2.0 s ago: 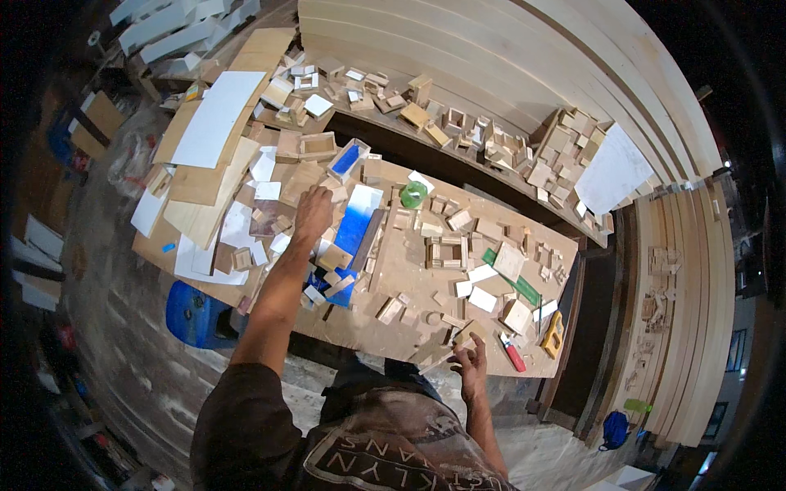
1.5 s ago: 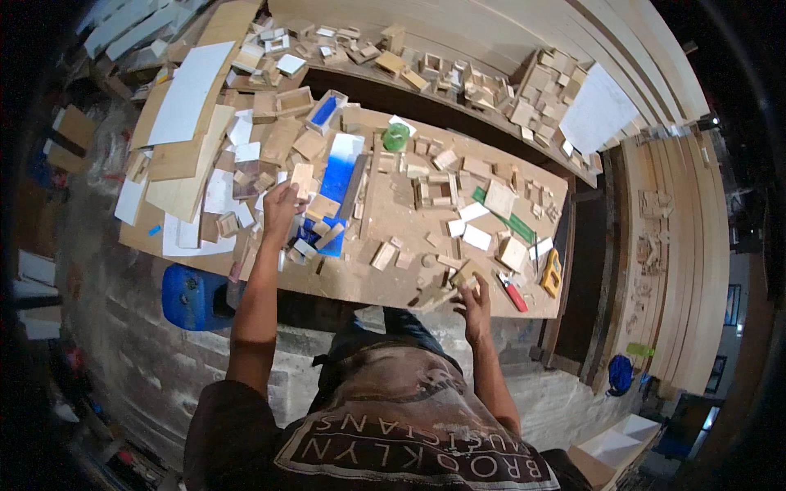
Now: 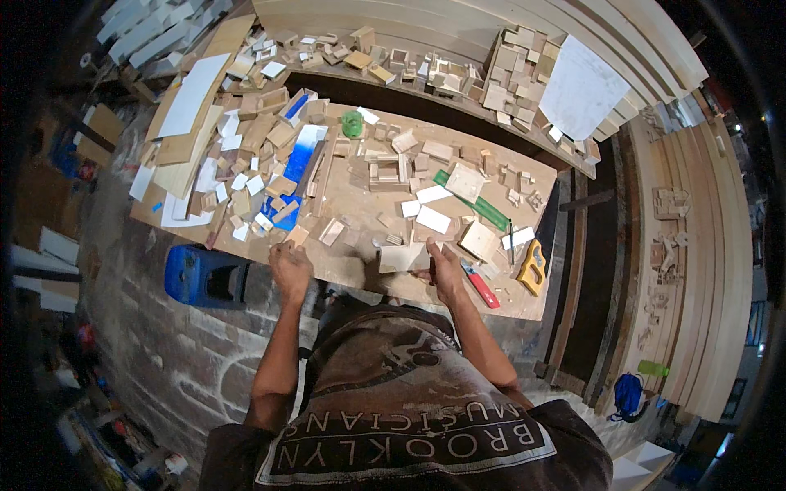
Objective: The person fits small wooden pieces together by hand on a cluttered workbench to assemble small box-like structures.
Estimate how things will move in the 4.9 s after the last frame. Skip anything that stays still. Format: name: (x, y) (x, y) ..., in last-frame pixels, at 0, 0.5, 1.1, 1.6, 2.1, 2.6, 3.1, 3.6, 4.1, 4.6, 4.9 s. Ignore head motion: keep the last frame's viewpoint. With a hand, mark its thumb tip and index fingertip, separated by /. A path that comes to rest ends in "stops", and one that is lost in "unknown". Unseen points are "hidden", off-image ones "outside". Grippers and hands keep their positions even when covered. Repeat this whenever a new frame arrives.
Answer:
miniature wooden bed-like assembly: (404, 258) (381, 286) (391, 277) (401, 262) (403, 256) (400, 253) (411, 257) stops
small oblong wooden tray: (330, 232) (330, 232) (330, 232) (330, 232) (330, 232) (360, 234) (471, 250) (551, 186) (538, 182) stops
left hand: (299, 249)/(293, 241) (384, 287)/(377, 279) (389, 269)/(385, 261) (361, 249)/(357, 251) (333, 243)/(327, 227) (361, 248)/(361, 224) (384, 263)/(388, 242) (370, 293)/(363, 278) (373, 303)/(365, 290) (351, 230)/(344, 217) (353, 171)/(353, 160)
right hand: (431, 240)/(428, 248) (409, 274)/(407, 271) (402, 297)/(402, 267) (408, 294)/(418, 252) (410, 286)/(418, 245) (399, 267)/(413, 243) (479, 257)/(482, 251) (552, 191)/(553, 192) (543, 188)/(545, 186) (533, 247)/(534, 246) (503, 294)/(505, 293)

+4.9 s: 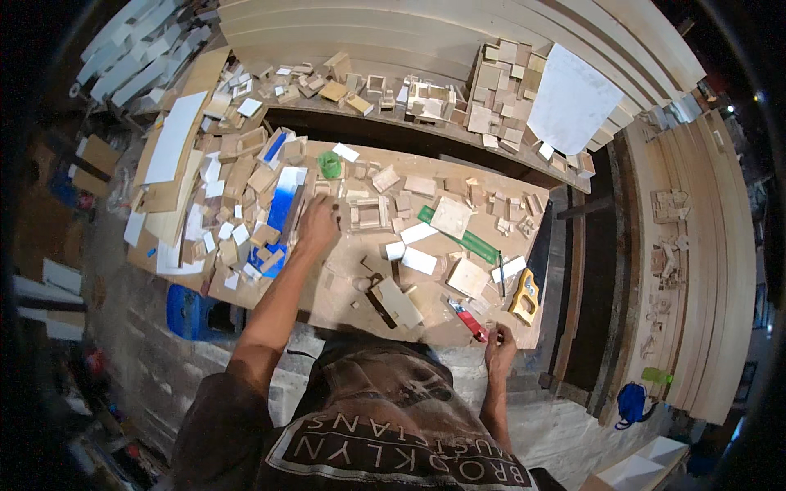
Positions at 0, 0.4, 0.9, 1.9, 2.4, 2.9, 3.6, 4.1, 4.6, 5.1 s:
miniature wooden bed-like assembly: (394, 302) (394, 302) (394, 302) (394, 302) (394, 302) (394, 302) (394, 302) (402, 299) (389, 327) (371, 319)
tiny wooden box: (360, 171) hidden hidden (333, 248) (336, 247) (337, 249) (330, 246) stops
tiny wooden box: (373, 171) hidden hidden (344, 250) stops
left hand: (333, 215)/(332, 203) (363, 176)/(374, 164) (363, 170)/(368, 158) (325, 253)/(335, 234) (333, 256)/(342, 238) (335, 256)/(341, 233) (324, 266)/(326, 248) (330, 294)/(334, 277) (334, 300)/(333, 277) (353, 293)/(350, 277)
right hand: (494, 326)/(496, 323) (445, 376)/(451, 373) (434, 379)/(440, 376) (352, 264)/(360, 240) (352, 261)/(354, 242) (354, 262)/(356, 243) (410, 283)/(421, 270) (413, 323)/(434, 299) (406, 341)/(415, 314) (388, 326)/(401, 294)

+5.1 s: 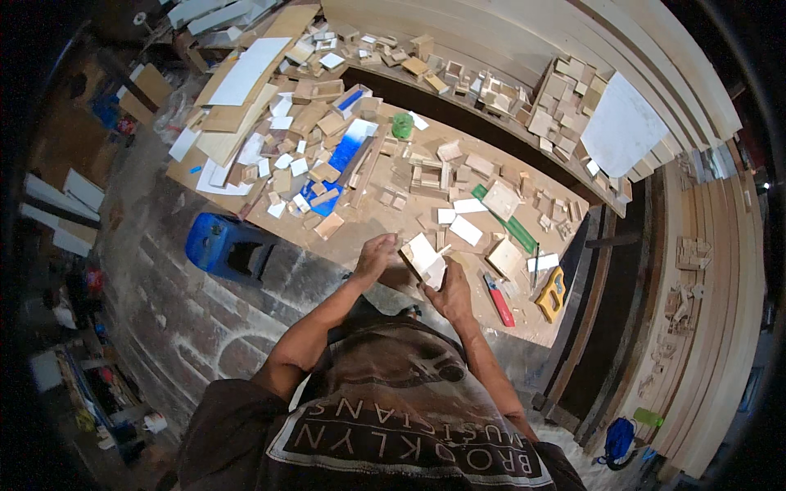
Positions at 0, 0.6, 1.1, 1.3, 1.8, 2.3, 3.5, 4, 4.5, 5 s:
miniature wooden bed-like assembly: (424, 259) (338, 234) (332, 222) stops
small tan plywood rectangle: (329, 225) (329, 225) (329, 225) (332, 226) (340, 232) (338, 221) (369, 223) (345, 226) hidden hidden
left hand: (397, 248)/(396, 233) (367, 240)/(368, 231) (336, 248)/(331, 231) (337, 248)/(334, 225) (341, 249)/(345, 234) (343, 232)/(347, 229) (365, 227)/(369, 220) (351, 228)/(355, 220) (316, 203)/(314, 196) (301, 181)/(293, 166)
right hand: (424, 287)/(445, 257) (378, 246)/(385, 251) (393, 256)/(398, 257) (389, 250)/(396, 247) (359, 239)/(359, 232) (358, 226)/(361, 241) (387, 243)/(398, 238) (371, 253)/(392, 232) (370, 232)/(373, 234) (367, 221)/(369, 224)

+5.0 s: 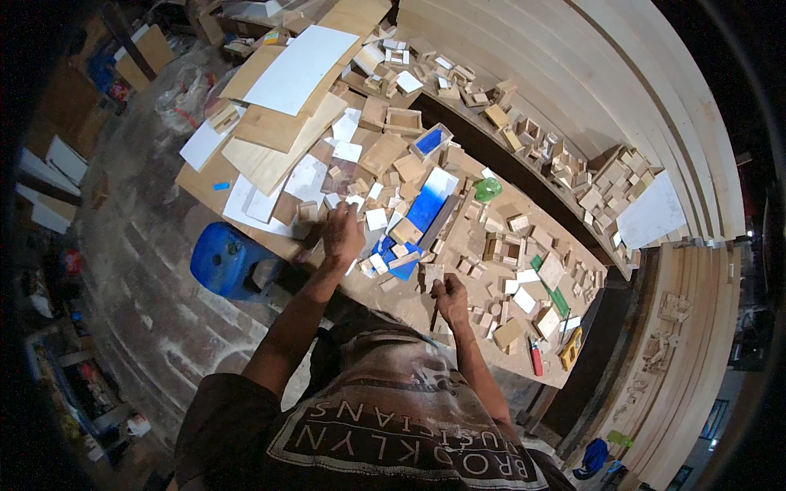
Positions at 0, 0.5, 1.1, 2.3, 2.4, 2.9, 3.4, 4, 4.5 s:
small pale plywood panel: hidden hidden (359, 224) (395, 209) (398, 214) (398, 252) (451, 294) (457, 286) (460, 283)
left hand: (364, 226)/(357, 207) (355, 200)/(351, 178) (358, 238)/(346, 223) (376, 213)/(385, 205) (377, 216)/(387, 208) (401, 260)/(394, 266) (404, 268)/(397, 266) (439, 282)/(440, 275) (441, 281)/(442, 272)
right hand: (437, 281)/(437, 283) (447, 296)/(448, 299) (442, 300)/(444, 304) (449, 309)/(449, 311) (450, 307)/(450, 308) (447, 313)/(448, 306) (455, 299)/(457, 293) (462, 289)/(461, 289) (457, 289)/(461, 285)

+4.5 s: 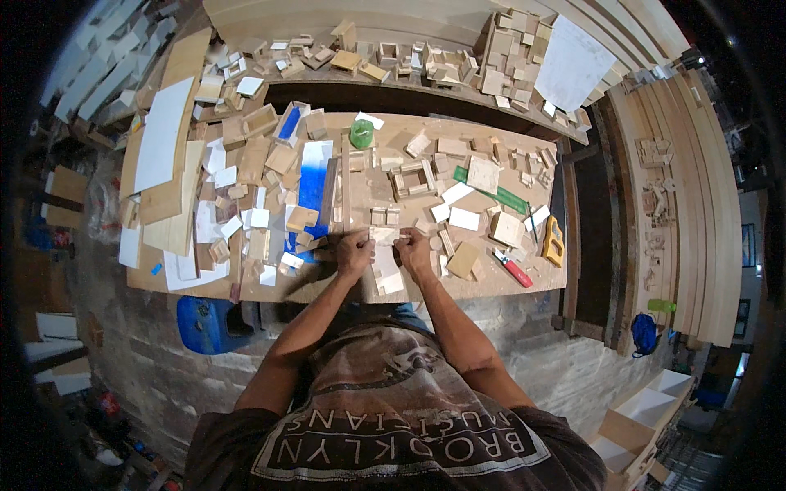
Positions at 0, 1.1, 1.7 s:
left hand: (373, 242)/(371, 233) (374, 245)/(371, 233) (384, 254)/(383, 251)
right hand: (396, 241)/(399, 235) (393, 244)/(397, 235) (431, 254)/(431, 245)

